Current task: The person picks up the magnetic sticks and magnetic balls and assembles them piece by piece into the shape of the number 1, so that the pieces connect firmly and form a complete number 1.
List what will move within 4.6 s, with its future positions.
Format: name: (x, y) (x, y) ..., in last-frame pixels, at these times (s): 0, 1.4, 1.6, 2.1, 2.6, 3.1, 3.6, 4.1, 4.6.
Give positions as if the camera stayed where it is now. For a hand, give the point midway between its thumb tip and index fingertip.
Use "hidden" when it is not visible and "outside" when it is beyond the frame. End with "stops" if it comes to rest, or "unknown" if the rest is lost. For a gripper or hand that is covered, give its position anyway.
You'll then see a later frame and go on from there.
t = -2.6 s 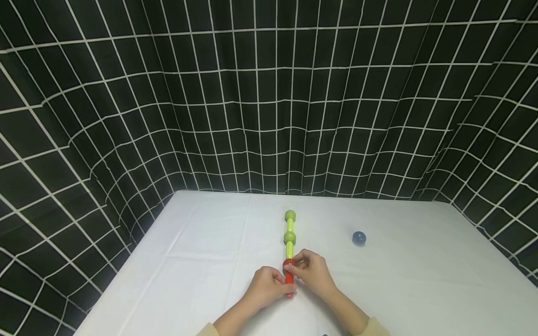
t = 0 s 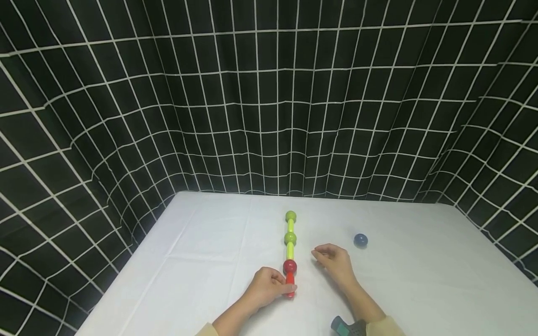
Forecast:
blue magnetic ball: (361, 241) (361, 241) (360, 240) (360, 241) (360, 241) (358, 243) (345, 250) (325, 267) (313, 282)
right hand: (320, 252) (364, 235) (366, 236) (369, 237) (368, 239) (366, 242) (352, 249) (330, 266) (317, 280)

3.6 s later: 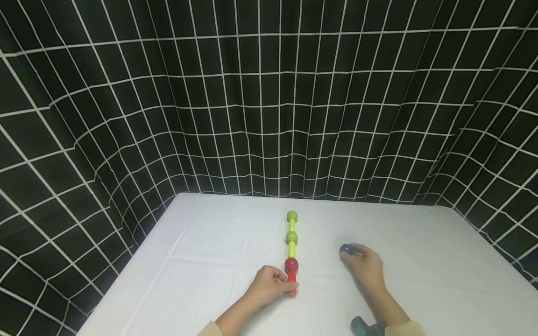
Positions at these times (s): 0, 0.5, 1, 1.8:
blue magnetic ball: (346, 251) (326, 268) (315, 282) (300, 301)
right hand: (353, 250) (331, 267) (318, 281) (303, 300)

